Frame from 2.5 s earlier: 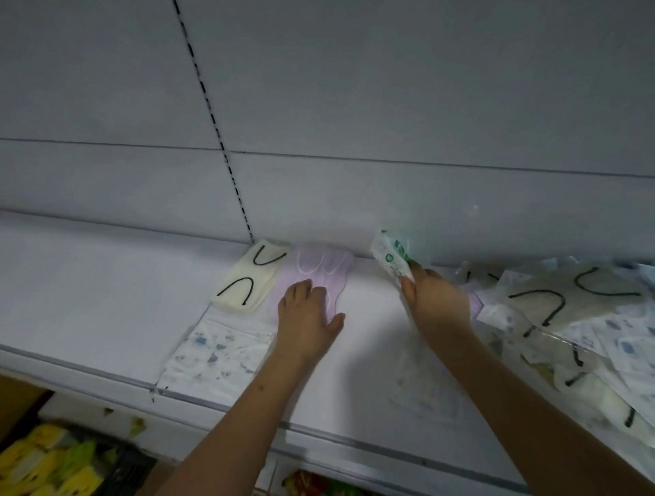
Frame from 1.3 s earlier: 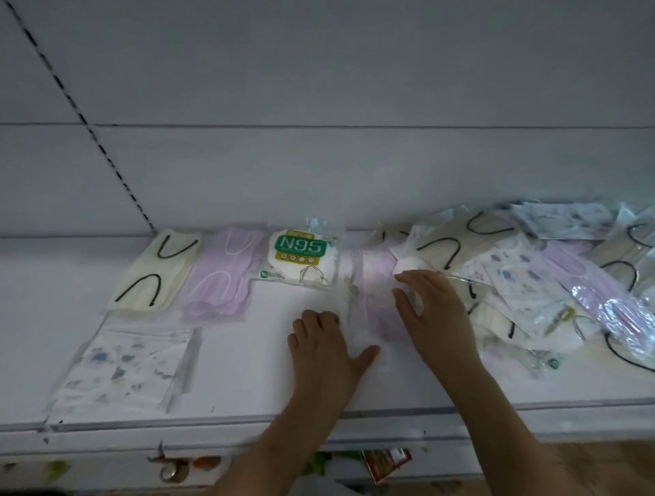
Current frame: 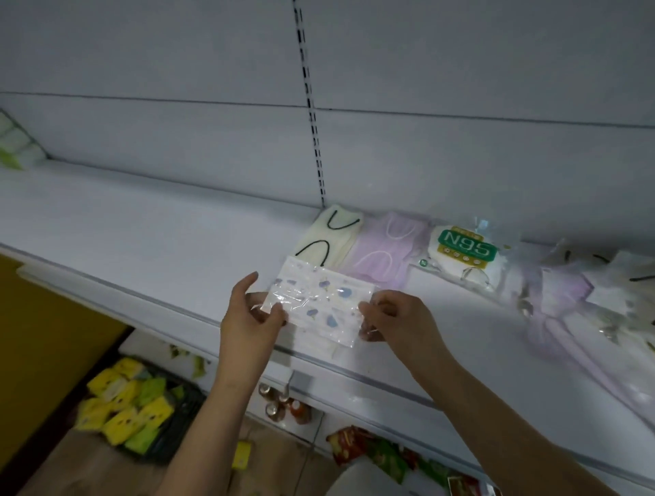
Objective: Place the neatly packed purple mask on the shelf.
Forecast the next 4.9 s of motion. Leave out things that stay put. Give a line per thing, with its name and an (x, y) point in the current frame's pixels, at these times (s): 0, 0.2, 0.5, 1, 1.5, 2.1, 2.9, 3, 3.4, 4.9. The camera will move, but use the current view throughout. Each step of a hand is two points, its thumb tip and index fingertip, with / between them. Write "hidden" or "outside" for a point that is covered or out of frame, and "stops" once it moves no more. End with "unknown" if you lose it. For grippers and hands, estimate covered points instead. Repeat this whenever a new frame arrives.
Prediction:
white patterned mask packet: (318, 300) (304, 312) (306, 311) (295, 305) stops
bunch of white patterned mask packets: outside outside outside outside outside outside outside outside (619, 296) outside
bunch of beige masks with black loops: outside outside outside outside outside (650, 301) hidden hidden hidden hidden
left hand: (278, 302)/(258, 272) (260, 310)/(247, 286) (265, 307)/(250, 285) (480, 350)/(496, 335) (547, 312)/(558, 309) (625, 301)/(601, 274) outside outside (590, 281)/(599, 273) outside
right hand: (362, 305)/(367, 316) (348, 306)/(361, 294) (335, 311)/(352, 292) (556, 332)/(593, 290) (649, 328)/(648, 332) outside outside outside outside outside

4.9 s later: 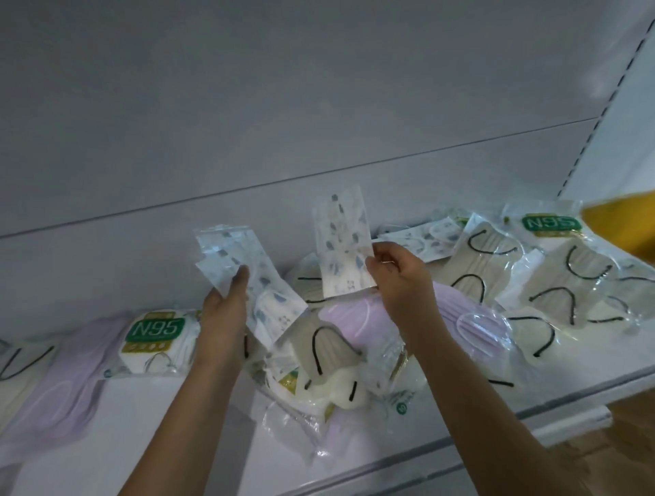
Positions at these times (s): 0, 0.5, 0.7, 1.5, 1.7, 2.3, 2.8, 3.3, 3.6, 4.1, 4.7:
bunch of white patterned mask packets: (251, 284) (303, 286) (293, 290) (207, 336) (146, 384) (112, 448) outside outside outside stops
pair of white patterned mask packets: hidden hidden hidden hidden hidden hidden hidden hidden hidden (273, 338) (276, 320)
left hand: (248, 255)/(248, 268) (303, 282)/(301, 273) (291, 283)/(285, 276) (213, 354)/(218, 333) (141, 424)/(135, 377) outside/(64, 453) outside outside outside (254, 383)/(254, 337) (262, 334)/(259, 325)
right hand: (371, 259)/(364, 251) (384, 263)/(418, 239) (412, 241)/(411, 246) (260, 360)/(240, 352) (145, 399)/(182, 324) (112, 471)/(97, 451) outside outside (18, 398)/(69, 361) (296, 372)/(326, 309) (346, 293)/(358, 284)

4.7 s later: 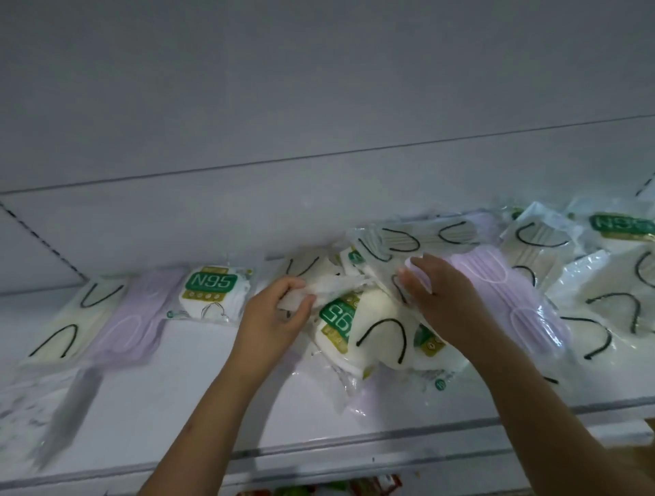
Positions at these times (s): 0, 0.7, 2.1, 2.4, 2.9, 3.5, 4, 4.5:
pair of white patterned mask packets: (325, 286) (358, 270) (52, 411) (41, 417) stops
bunch of beige masks with black loops: (307, 268) (307, 268) (307, 268) (307, 268) (307, 285) (342, 296) (308, 323) (289, 303)
left hand: (313, 297)/(313, 288) (235, 247)/(230, 238) outside (95, 347)/(88, 328) (267, 331)/(285, 317) (307, 302)/(330, 300) (282, 338)/(268, 314) (276, 300)/(285, 302)
right hand: (399, 269)/(407, 263) (372, 248)/(364, 258) (51, 384)/(73, 369) (104, 248)/(121, 218) (365, 300)/(388, 284) (403, 287)/(404, 323) (327, 313)/(327, 346) (385, 259)/(399, 249)

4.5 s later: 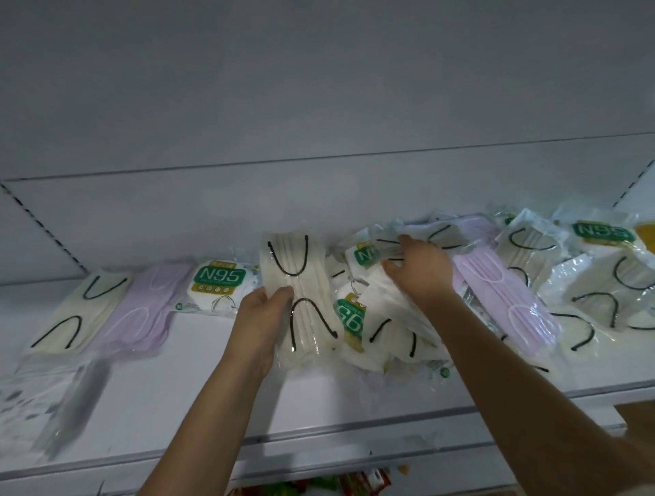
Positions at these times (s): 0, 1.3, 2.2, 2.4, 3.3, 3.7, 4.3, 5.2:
bunch of beige masks with black loops: (298, 297) (464, 274) (537, 268) (545, 267) (610, 284) (584, 304) (619, 293) (535, 231)
left hand: (293, 291)/(300, 294) (455, 260)/(458, 252) (542, 269)/(536, 258) (550, 266)/(543, 255) (630, 262)/(591, 265) (579, 306)/(578, 301) (625, 263)/(597, 271) (534, 282)/(526, 276)
right hand: (391, 257)/(403, 248) (527, 267)/(556, 284) (630, 278)/outside (646, 278)/outside (625, 248)/(638, 218) outside outside (536, 210)/(519, 203)

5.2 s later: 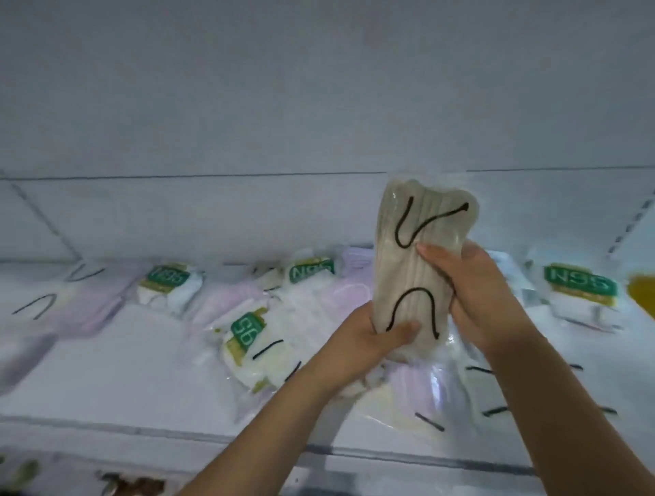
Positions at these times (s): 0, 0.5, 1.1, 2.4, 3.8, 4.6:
bunch of beige masks with black loops: (420, 266) (82, 304) (61, 313) (85, 377) stops
N95 mask pack: (249, 337) (249, 337) (249, 337) (249, 337) (120, 271) (140, 285)
left hand: (416, 322)/(418, 315) (59, 339)/(69, 329) outside/(8, 312) (99, 346)/(114, 316) (94, 251)/(97, 221) (199, 335)/(229, 310)
right hand: (417, 244)/(411, 234) (98, 265)/(114, 267) (102, 274)/(103, 273) (161, 334)/(196, 296) (134, 262)/(151, 269) (251, 272)/(284, 259)

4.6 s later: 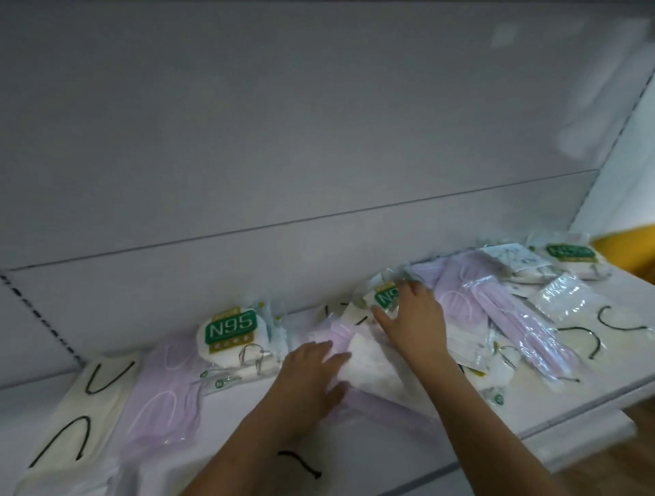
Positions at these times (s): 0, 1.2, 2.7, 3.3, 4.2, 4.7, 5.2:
N95 mask pack: (387, 297) (250, 298) (242, 320) stops
bunch of white patterned mask packets: (466, 343) (466, 343) (466, 343) (465, 293) (482, 284) (484, 290) (493, 304)
left hand: (348, 382)/(349, 351) (226, 309)/(241, 308) (411, 393)/(390, 344) (407, 313)/(403, 295) (463, 288)/(450, 284) (458, 286)/(455, 285) (477, 307)/(477, 297)
right hand: (371, 304)/(393, 284) (271, 302)/(277, 296) (446, 352)/(457, 331) (477, 300)/(472, 316) (494, 278)/(493, 301) (541, 248)/(531, 244) (533, 302)/(527, 291)

